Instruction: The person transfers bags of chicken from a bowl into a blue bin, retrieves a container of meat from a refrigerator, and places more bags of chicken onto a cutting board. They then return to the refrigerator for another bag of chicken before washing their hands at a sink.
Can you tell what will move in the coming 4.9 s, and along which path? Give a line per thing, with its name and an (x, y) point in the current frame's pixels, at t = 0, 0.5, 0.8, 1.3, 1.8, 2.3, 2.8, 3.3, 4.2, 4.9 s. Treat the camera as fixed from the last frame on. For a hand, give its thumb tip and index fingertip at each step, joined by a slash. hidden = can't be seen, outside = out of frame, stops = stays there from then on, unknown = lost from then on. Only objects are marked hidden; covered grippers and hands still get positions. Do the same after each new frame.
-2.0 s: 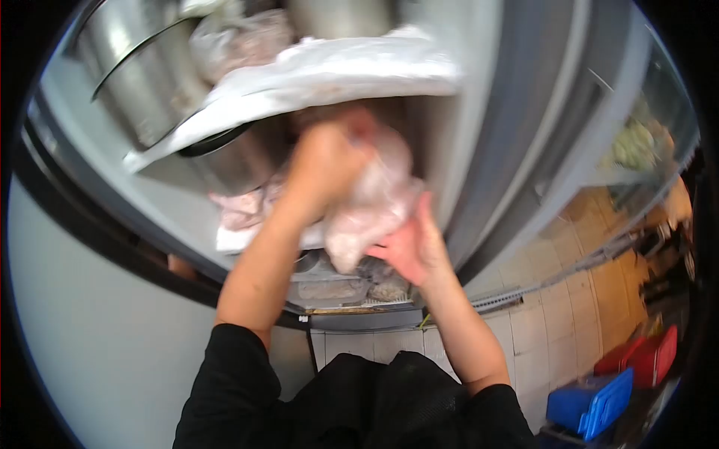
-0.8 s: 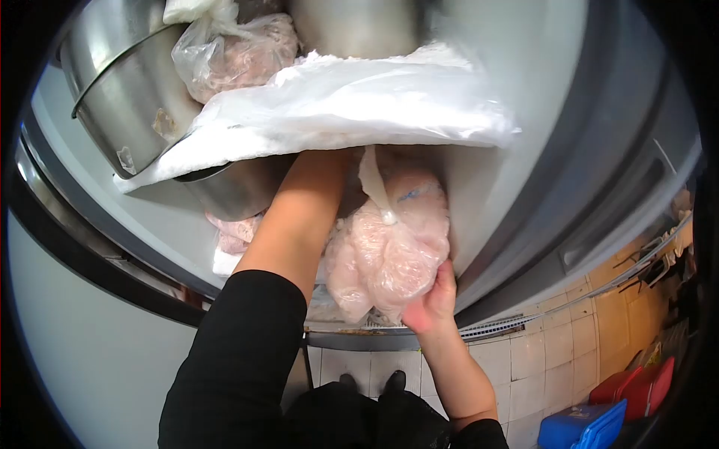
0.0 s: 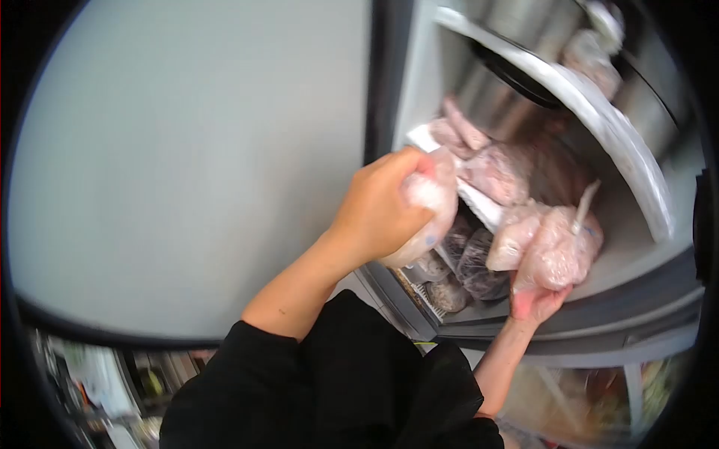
pair of bagged chicken portions: (546, 242) (512, 258) (388, 269) (239, 261) (127, 328) (85, 381) (88, 352) (94, 356) (76, 364) (76, 364)
small bag of chicken: (427, 208) (224, 336) (214, 353) (229, 401) (211, 434) outside outside hidden (94, 388) (90, 382)
left hand: (421, 205)/(423, 176) (224, 312)/(214, 300) (213, 339)/(203, 329) (225, 396)/(220, 392) (204, 438)/(200, 439) outside outside unknown
right hand: (571, 282)/(557, 246) (542, 273)/(535, 239) (395, 268)/(404, 223) (223, 259)/(217, 241) (116, 316)/(113, 316) (85, 383)/(74, 373) (81, 347)/(87, 345) (90, 356)/(87, 337) (93, 384)/(89, 385) (94, 375)/(91, 376)

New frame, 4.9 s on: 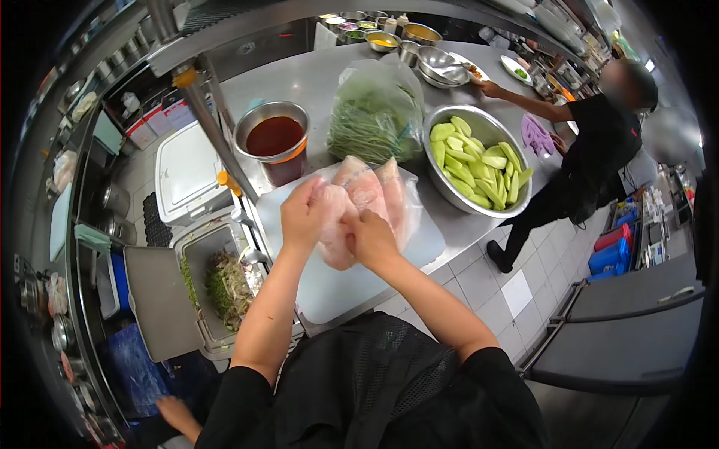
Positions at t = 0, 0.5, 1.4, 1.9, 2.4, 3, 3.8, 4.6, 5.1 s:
pair of bagged chicken portions: (373, 198) (373, 198) (380, 205) (384, 225) stops
small bag of chicken: (335, 227) (320, 230) (320, 222) (318, 242) stops
left hand: (313, 186)/(315, 182) (303, 243)/(293, 236) (242, 207)/(256, 214) (248, 238)/(253, 206) (492, 411)/(497, 406) (437, 443)/(438, 441) outside/(425, 445) (491, 432)/(487, 421) outside
right hand: (352, 237)/(347, 222) (406, 209)/(418, 200) (453, 201)/(446, 203) (432, 335)/(436, 325) outside unknown

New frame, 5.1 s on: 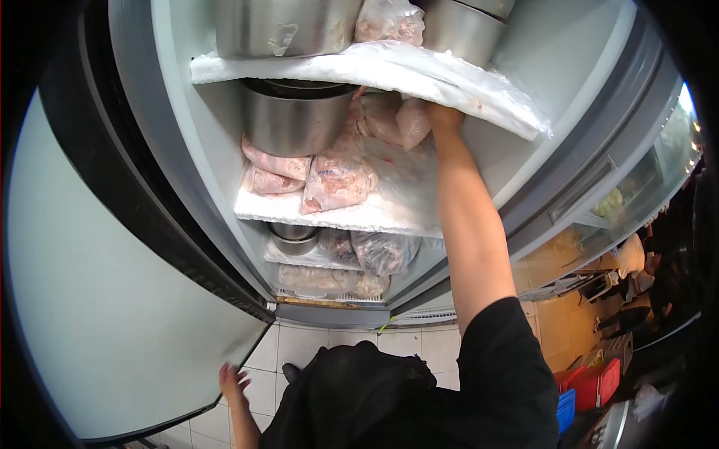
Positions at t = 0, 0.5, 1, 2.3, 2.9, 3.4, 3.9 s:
knotted bag of chicken: (413, 121) (300, 282) (254, 298) (259, 329) (284, 370) (205, 437) outside
knotted bag of chicken: (382, 116) (382, 116) (378, 129) (400, 122) (318, 270) (212, 367) outside
left hand: (230, 368)/(227, 364) (290, 271)/(306, 251) (232, 305)/(250, 289) (226, 337)/(238, 315) (240, 336)/(265, 301) (196, 409)/(192, 385) outside
right hand: (422, 89)/(438, 74) (339, 253)/(345, 236) (371, 117)/(383, 102) (410, 108)/(423, 107) (343, 315)/(356, 266) (267, 447)/(236, 395) outside

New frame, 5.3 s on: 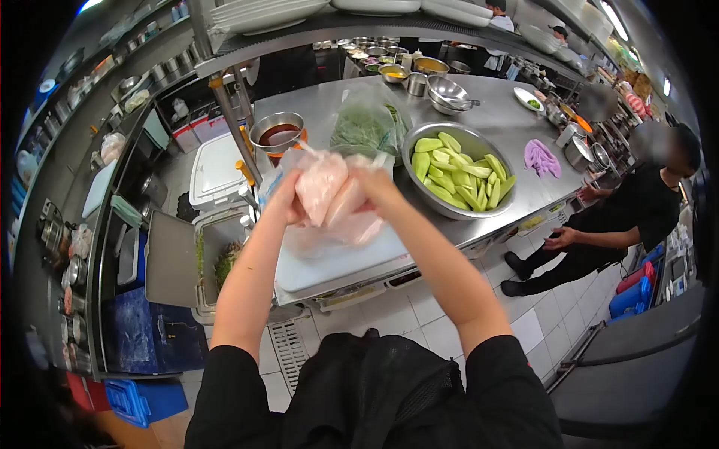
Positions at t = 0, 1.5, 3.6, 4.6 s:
pair of bagged chicken portions: (359, 224) (334, 193) hidden hidden
large clear plastic bag: (331, 213) (296, 192) (310, 212) (315, 216)
knotted bag of chicken: (317, 189) (279, 187) hidden hidden
knotted bag of chicken: (348, 196) (298, 189) hidden hidden
left hand: (301, 170)/(322, 175) (242, 147)/(243, 163) (246, 343)/(241, 334) (329, 190)/(330, 173)
right hand: (349, 176)/(358, 179) (386, 163)/(380, 162) (368, 149)/(366, 152) (355, 118)/(344, 122)

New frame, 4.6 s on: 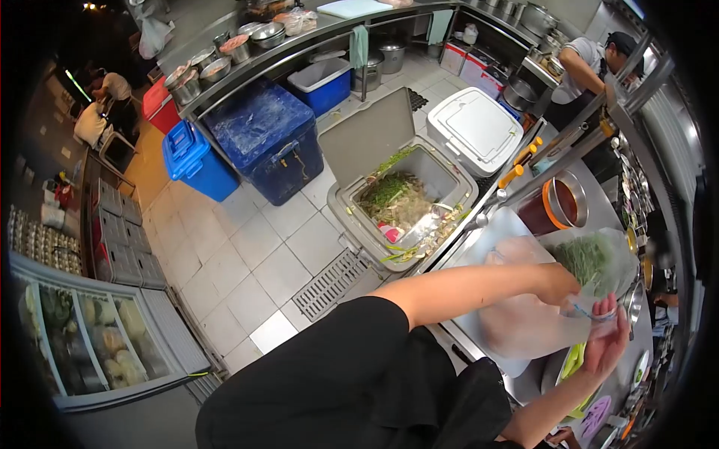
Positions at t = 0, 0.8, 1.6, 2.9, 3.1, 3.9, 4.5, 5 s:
left hand: (558, 311)/(568, 297) (558, 296)/(566, 291) (549, 307)/(550, 302) (583, 293)/(577, 290) (571, 301)/(563, 298) (563, 309)/(564, 305) (548, 303)/(555, 291) (508, 287)/(516, 268)
right hand: (625, 316)/(620, 306) (569, 294)/(568, 297) (572, 295)/(558, 305) (569, 301)/(573, 297) (573, 304)/(569, 304) (563, 315)/(566, 305) (565, 324)/(566, 325) (546, 307)/(547, 307)

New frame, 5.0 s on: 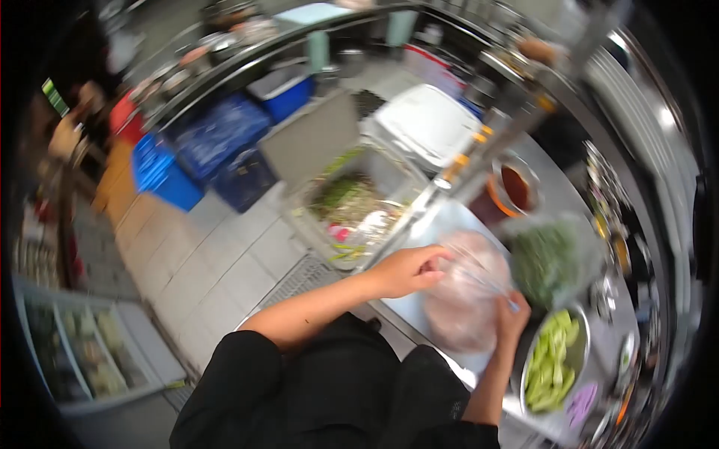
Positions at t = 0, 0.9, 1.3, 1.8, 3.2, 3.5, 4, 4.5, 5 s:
large clear plastic bag: (466, 292) (202, 208) (149, 158) (127, 164) hidden hidden hidden hidden hidden
dark blue cooler lid: (222, 135) (222, 135) (222, 135) (222, 135) (223, 134) (232, 122) (254, 112) (267, 122) (276, 119)
left hand: (440, 278)/(449, 257) (174, 265)/(177, 268) (152, 205)/(161, 211) (119, 185)/(135, 179) (189, 143)/(191, 157) (199, 139)/(203, 148) (235, 113)/(235, 124) (235, 118)/(232, 126) (134, 144)/(131, 145)
right hand: (500, 299)/(503, 298) (216, 173)/(222, 175) (150, 156)/(155, 152) (118, 152)/(121, 149) (231, 144)/(238, 160) (239, 131)/(253, 139) (272, 123)/(277, 133) (279, 128)/(282, 138) (279, 125)/(280, 138)

